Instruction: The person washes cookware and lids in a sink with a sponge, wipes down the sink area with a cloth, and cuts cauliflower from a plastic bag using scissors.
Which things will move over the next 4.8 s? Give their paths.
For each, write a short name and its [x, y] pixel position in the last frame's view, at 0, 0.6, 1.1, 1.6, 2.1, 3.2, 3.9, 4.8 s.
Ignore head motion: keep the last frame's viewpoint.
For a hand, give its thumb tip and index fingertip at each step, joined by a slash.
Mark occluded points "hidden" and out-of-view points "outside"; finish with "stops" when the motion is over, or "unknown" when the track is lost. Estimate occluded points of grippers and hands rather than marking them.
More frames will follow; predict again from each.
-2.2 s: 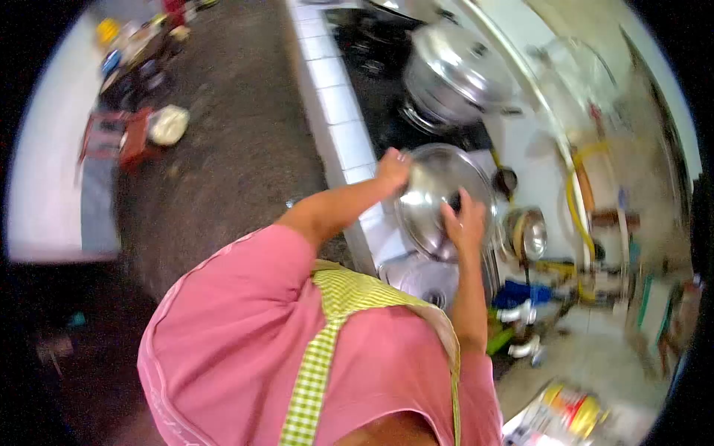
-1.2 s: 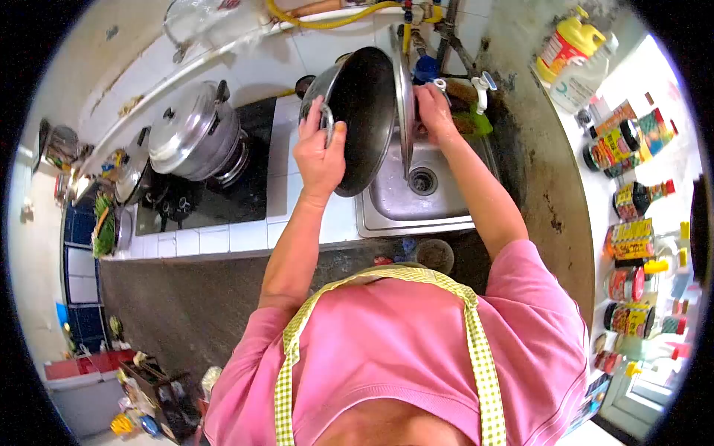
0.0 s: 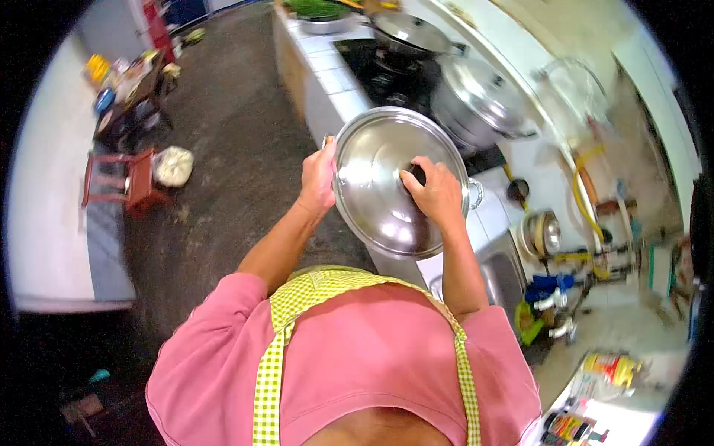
steel two-handled pot: [399, 185] [216, 88] [182, 42] [171, 25] [189, 22] [181, 58] hidden [169, 61]
steel pot lid with black knob: [402, 182] [219, 88] [182, 42] [172, 26] [189, 22] [181, 59] hidden [170, 60]
left hand: [331, 139]/[334, 158] [198, 110]/[206, 112] [160, 84]/[163, 85] [171, 50]/[170, 55] [159, 93]/[158, 99] [161, 109]/[162, 110] [169, 102]/[172, 104] [163, 74]/[163, 76]
right hand: [406, 178]/[418, 161] [320, 82]/[318, 88] [245, 61]/[238, 61] [227, 40]/[224, 41] [227, 38]/[228, 39] [206, 71]/[207, 72] [178, 85]/[179, 87] [201, 21]/[201, 23]

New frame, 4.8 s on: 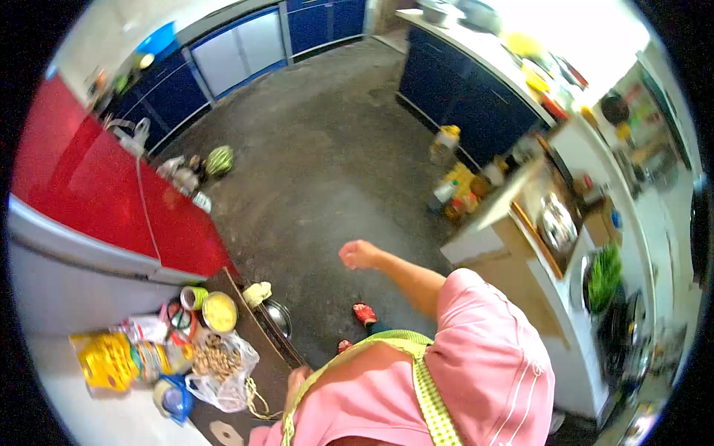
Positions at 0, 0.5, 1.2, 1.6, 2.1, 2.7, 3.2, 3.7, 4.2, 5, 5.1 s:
left hand: [307, 371]/[310, 371] [339, 322]/[337, 322] [506, 291]/[502, 292] [572, 287]/[569, 277] [581, 287]/[587, 260] [603, 275]/[602, 266] [591, 278]/[593, 254] [582, 278]/[584, 258] [578, 284]/[577, 270] [564, 312]/[560, 310] [566, 312]/[561, 309]
right hand: [346, 260]/[343, 259] [465, 359]/[468, 356] [559, 352]/[557, 350] [594, 323]/[593, 323] [614, 287]/[619, 289] [610, 272]/[613, 274] [608, 269]/[616, 268] [614, 274]/[622, 273] [624, 288]/[621, 289] [580, 359]/[576, 369] [572, 364]/[570, 373]

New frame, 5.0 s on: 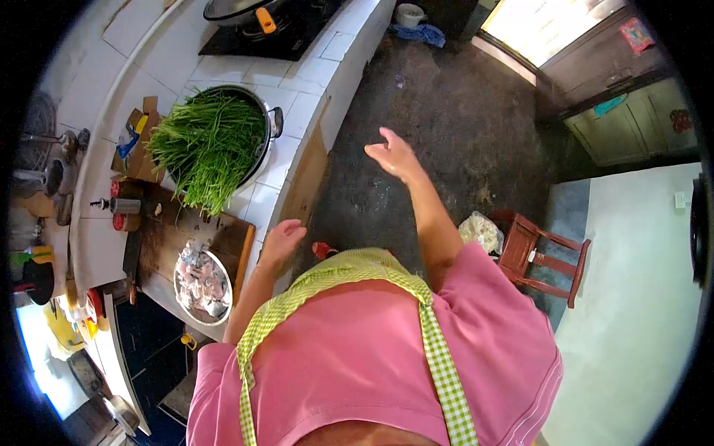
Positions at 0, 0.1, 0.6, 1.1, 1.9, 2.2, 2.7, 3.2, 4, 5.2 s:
metal steamer tray with black handles: [223, 139] [223, 139] [222, 136] [217, 139] [220, 144] [191, 126] [175, 82] outside outside outside
bunch of green chives: [207, 145] [207, 145] [207, 145] [207, 145] [207, 142] [174, 123] [153, 81] outside outside outside
left hand: [303, 229]/[299, 223] [300, 218]/[295, 213] [250, 167]/[256, 165] [229, 180]/[229, 194] [209, 184]/[213, 188] [158, 175]/[165, 180] [125, 128]/[138, 117] outside outside outside
right hand: [370, 151]/[384, 133] [381, 160]/[393, 141] [459, 218]/[459, 210] [287, 121]/[293, 105] [251, 114]/[256, 103] [223, 88]/[225, 78] [226, 7]/[227, 13] [486, 40]/[499, 30] outside outside

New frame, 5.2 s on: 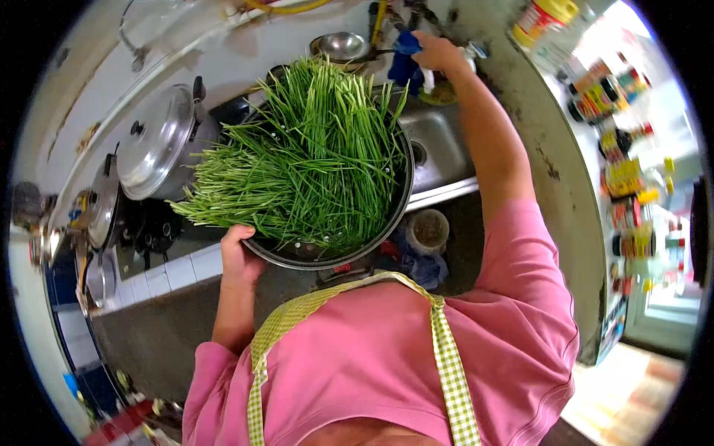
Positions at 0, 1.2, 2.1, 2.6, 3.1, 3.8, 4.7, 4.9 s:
metal steamer tray with black handles: [324, 184] [263, 304] [255, 292] [253, 290] [262, 303] [269, 299] [291, 259] [291, 258]
bunch of green chives: [303, 162] [239, 303] [228, 296] [227, 294] [237, 306] [241, 300] [262, 248] [267, 245]
blue cleaning cloth: [405, 60] [336, 193] [307, 108] [315, 106] [370, 148] [391, 122] [402, 213] [416, 225]
left hand: [247, 230]/[255, 216] [288, 380]/[270, 365] [281, 341]/[266, 336] [284, 342]/[266, 336] [289, 374]/[270, 357] [291, 374]/[272, 354] [279, 345]/[271, 316] [270, 338]/[263, 311]
right hand: [415, 55]/[414, 34] [339, 211]/[326, 205] [285, 124]/[280, 112] [304, 115]/[310, 97] [370, 166]/[375, 145] [387, 119]/[393, 109] [401, 228]/[396, 214] [424, 237]/[416, 228]

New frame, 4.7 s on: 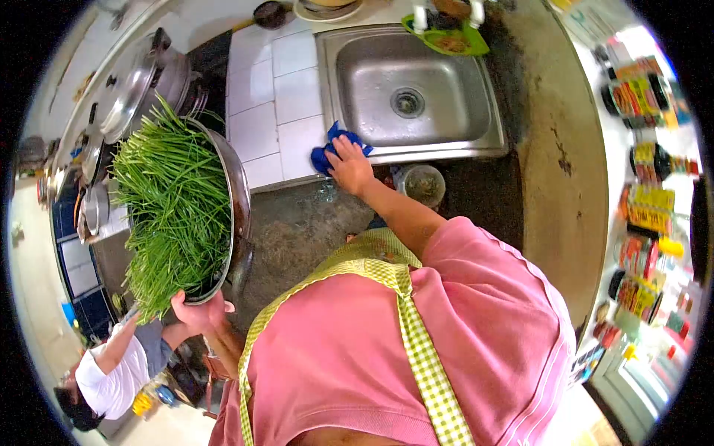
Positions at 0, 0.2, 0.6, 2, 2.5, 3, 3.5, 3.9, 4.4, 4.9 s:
metal steamer tray with black handles: [195, 212] [193, 212] [193, 207] [194, 210] [193, 200] [195, 199] [201, 189] [199, 188] [186, 225] [170, 246]
bunch of green chives: [170, 206] [172, 204] [176, 200] [175, 202] [178, 190] [182, 189] [184, 183] [181, 181] [169, 218] [152, 237]
blue cleaning cloth: [337, 149] [348, 165] [435, 155] outside outside [313, 161] [222, 227] [156, 295] [223, 351] [223, 351]
shallow brownish bowl: [327, 4] [327, 4] [327, 4] [327, 4] [327, 4] [327, 4] [327, 4] [327, 4] [327, 4] [226, 10]
white tap with lever handle: outside outside outside outside outside outside outside [322, 6] [225, 36] [225, 36]
left hand: [179, 290]/[182, 263] [173, 284]/[175, 259] [175, 280]/[175, 252] [180, 275]/[179, 249] [179, 270]/[181, 244] [174, 263]/[177, 234] [175, 239]/[182, 224] [186, 248]/[190, 228] [179, 288]/[179, 274] [174, 313]/[172, 294]
right hand: [334, 166]/[330, 150] [356, 179]/[348, 168] [437, 168]/[436, 151] outside outside [312, 141]/[312, 138] [297, 110]/[306, 99] [247, 73]/[268, 74] [240, 140]/[264, 101] [179, 35]/[193, 27]

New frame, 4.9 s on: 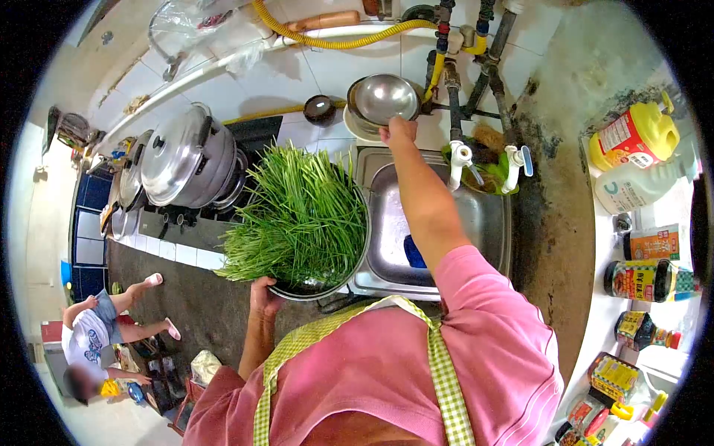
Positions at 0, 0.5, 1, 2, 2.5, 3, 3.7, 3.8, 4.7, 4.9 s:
metal steamer tray with black handles: [310, 232] [292, 235] [288, 226] [293, 218] [300, 215] [328, 198] stops
bunch of green chives: [299, 217] [279, 213] [273, 210] [281, 203] [287, 197] [318, 185] stops
blue cleaning cloth: [414, 251] [414, 251] [414, 251] [414, 251] [414, 251] [414, 251] [414, 251] [414, 251] [417, 248] [430, 215]
small steel bowl: [386, 98] [349, 169] [344, 200] [370, 175] [394, 108] [378, 102] stops
shallow brownish bowl: [380, 111] [352, 186] [352, 213] [356, 212] hidden hidden hidden hidden hidden hidden
left hand: [272, 282]/[276, 269] [254, 289]/[262, 273] [253, 283]/[258, 264] [255, 278]/[260, 259] [264, 267]/[268, 251] [296, 239]/[301, 230] [293, 234]/[302, 224] [290, 233]/[298, 221] [344, 290]/[346, 291] [410, 243]/[411, 248]
right hand: [393, 121]/[397, 121] [368, 181]/[375, 179] [359, 193]/[362, 182] [389, 191]/[387, 186] [399, 134]/[398, 134] [385, 169]/[378, 177] [371, 190]/[376, 177] [369, 192]/[376, 179] [427, 248]/[429, 245] [437, 203]/[435, 207]

